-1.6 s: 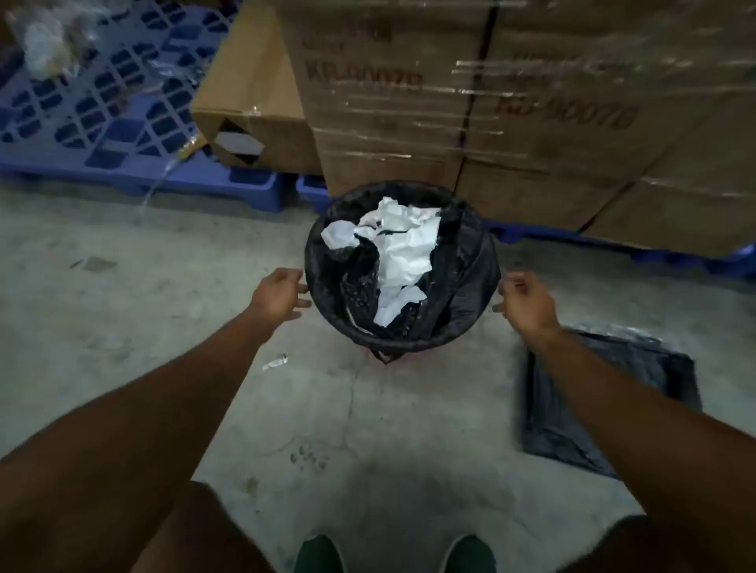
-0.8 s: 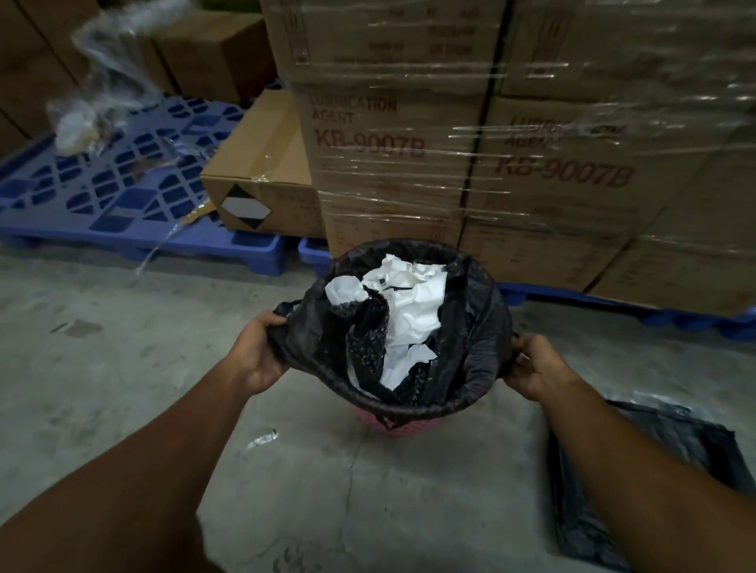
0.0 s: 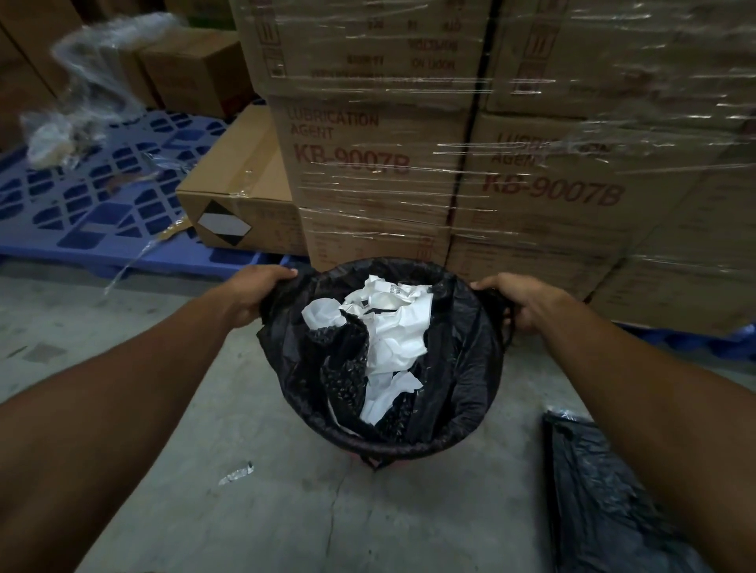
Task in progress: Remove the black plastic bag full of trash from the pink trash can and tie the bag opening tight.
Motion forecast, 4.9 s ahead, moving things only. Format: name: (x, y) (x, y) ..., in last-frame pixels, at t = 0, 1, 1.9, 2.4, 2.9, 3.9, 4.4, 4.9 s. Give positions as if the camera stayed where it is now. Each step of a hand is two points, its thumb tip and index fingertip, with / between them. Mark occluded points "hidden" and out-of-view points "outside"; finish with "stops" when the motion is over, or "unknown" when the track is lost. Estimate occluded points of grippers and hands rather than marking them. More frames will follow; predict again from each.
full black trash bag: (387, 357) (388, 356) (389, 361) (388, 365) (386, 364) (392, 365) (396, 391) (393, 361)
left hand: (299, 275)/(302, 283) (328, 253)/(315, 255) (286, 369)/(285, 379) (234, 296)/(238, 303) (216, 307)/(218, 317) (381, 331)/(404, 324) (395, 336)/(409, 321) (391, 266)/(411, 313)
right hand: (471, 289)/(477, 295) (471, 270)/(480, 274) (487, 385)/(515, 399) (561, 316)/(552, 325) (559, 259)/(544, 259) (422, 328)/(417, 324) (365, 314)/(379, 317) (442, 250)/(429, 234)

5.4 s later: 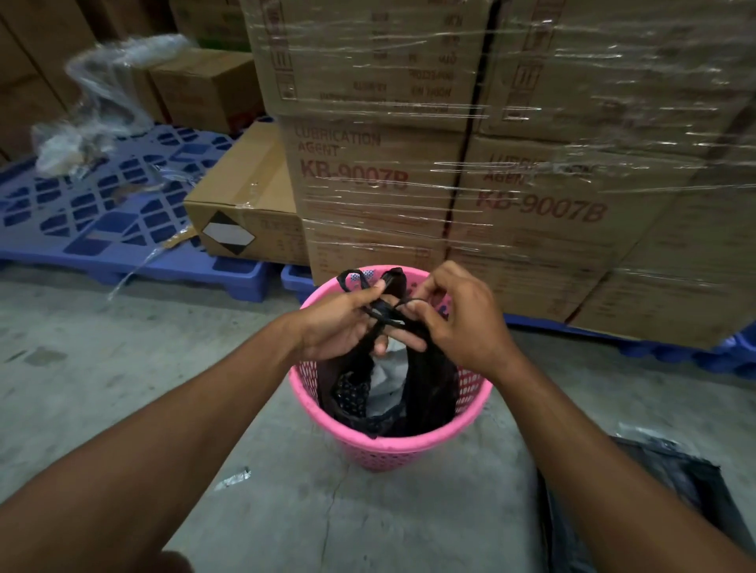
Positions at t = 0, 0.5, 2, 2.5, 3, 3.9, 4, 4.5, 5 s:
full black trash bag: (387, 372) (376, 371) (388, 371) (386, 375) (386, 378) (374, 374) (372, 374) (378, 370) (376, 368)
left hand: (385, 284)/(415, 316) (388, 282)/(382, 310) (319, 358)/(316, 369) (382, 278)/(393, 307) (418, 262)/(410, 257) (301, 355)/(297, 315) (312, 347)/(291, 315) (377, 281)/(374, 290) (405, 272)/(394, 272)
right hand: (413, 302)/(421, 302) (383, 373)/(380, 369) (479, 304)/(467, 304) (424, 284)/(423, 292) (389, 290)/(395, 276) (374, 258)/(379, 267) (370, 264)/(373, 271) (412, 273)/(421, 267) (480, 339)/(485, 319)

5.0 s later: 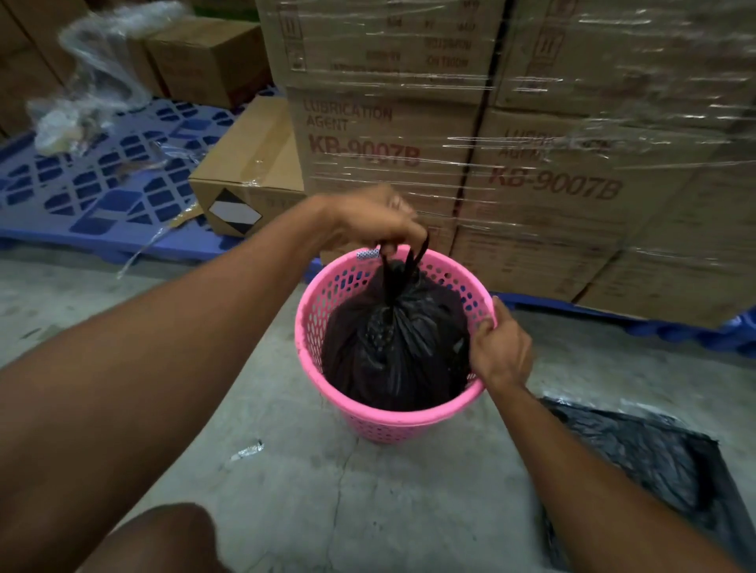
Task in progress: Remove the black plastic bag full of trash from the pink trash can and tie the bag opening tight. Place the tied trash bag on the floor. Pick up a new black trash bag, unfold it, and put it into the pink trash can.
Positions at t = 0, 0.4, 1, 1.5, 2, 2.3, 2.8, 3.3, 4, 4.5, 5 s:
full black trash bag: (396, 343) hidden hidden hidden (214, 343) (214, 337) (207, 328) stops
new black trash bag: (644, 473) (644, 473) (644, 473) (644, 473) (644, 473) (644, 473) (644, 473) (644, 473) (701, 538) (718, 535) outside

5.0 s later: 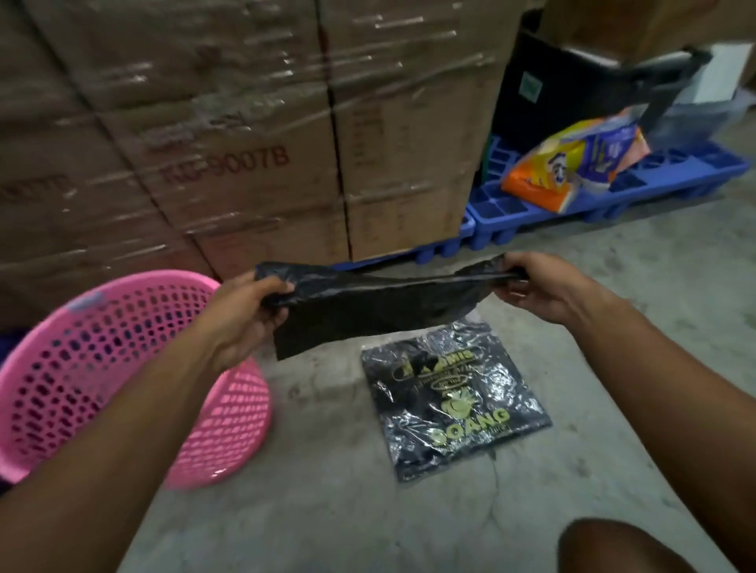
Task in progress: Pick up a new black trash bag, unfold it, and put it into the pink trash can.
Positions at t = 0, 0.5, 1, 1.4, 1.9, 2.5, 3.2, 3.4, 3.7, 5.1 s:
new black trash bag: (378, 305) (87, 171) (106, 324) (91, 341) (24, 302) (38, 333) outside outside outside outside
left hand: (291, 291)/(284, 277) outside outside outside outside outside outside outside unknown
right hand: (496, 268)/(497, 261) (294, 167)/(281, 130) (217, 308)/(216, 299) (193, 320)/(204, 313) (222, 263)/(214, 248) (227, 231)/(205, 207) outside outside outside outside

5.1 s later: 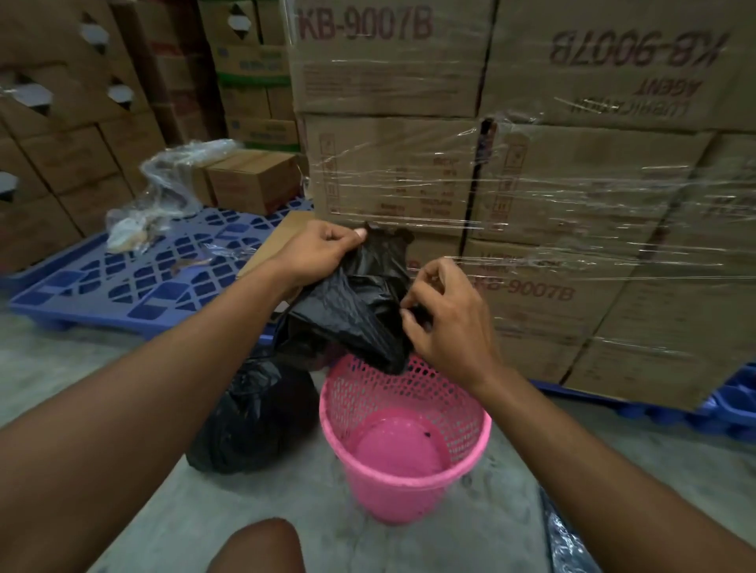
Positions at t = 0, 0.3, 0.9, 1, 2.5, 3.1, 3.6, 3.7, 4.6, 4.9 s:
new black trash bag: (352, 305) (355, 317) (377, 374) (378, 375) (398, 450) (388, 415) (392, 400) (403, 398) (405, 401) (407, 388)
left hand: (363, 229)/(355, 263) (334, 192)/(342, 214) (436, 219)/(427, 228) (444, 267)/(413, 246) (394, 398)/(389, 414) (345, 365)/(347, 346) (312, 338)/(318, 344) (309, 337)/(333, 347) (336, 355)/(350, 328) (345, 349)/(359, 327)
right hand: (408, 313)/(413, 308) (412, 439)/(403, 430) (404, 312)/(446, 273) (430, 340)/(444, 326) (410, 416)/(411, 418) (424, 356)/(446, 366) (486, 352)/(484, 339) (519, 374)/(514, 370) (472, 363)/(461, 366) (472, 357)/(456, 339)

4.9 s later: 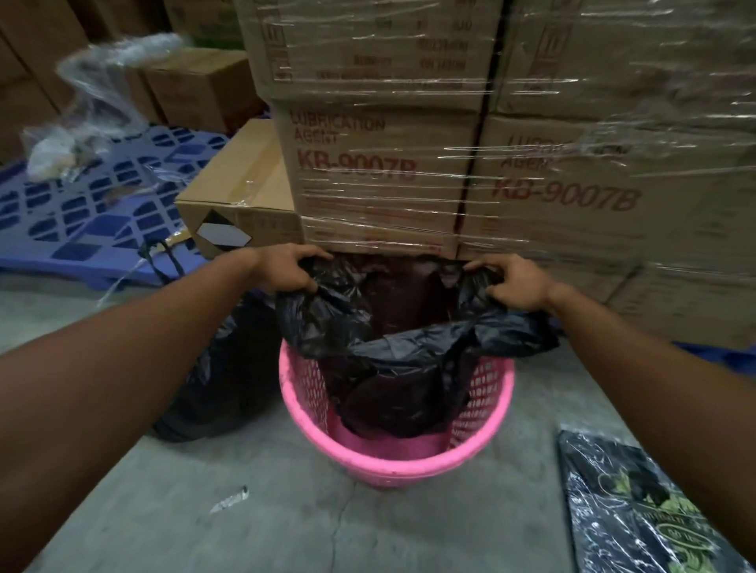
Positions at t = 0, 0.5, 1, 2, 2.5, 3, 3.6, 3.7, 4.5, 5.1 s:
new black trash bag: (399, 337) (394, 341) (403, 349) (400, 356) (400, 364) (392, 376) (393, 377) (395, 376) (390, 385) (388, 381)
left hand: (315, 287)/(334, 259) (274, 320)/(299, 317) (278, 353)/(288, 332) (277, 391)/(286, 393) (298, 392)/(293, 415) (301, 435)/(307, 461) (280, 452)/(293, 459) (281, 458)/(293, 462) (311, 462)/(330, 445) (216, 406)/(243, 416)
right hand: (487, 293)/(465, 270) (503, 335)/(483, 328) (524, 375)/(518, 391) (511, 439)/(506, 441) (516, 437)/(506, 445) (486, 467)/(491, 463) (493, 463)/(486, 452) (497, 464)/(490, 453) (489, 451)/(491, 446) (537, 424)/(524, 428)

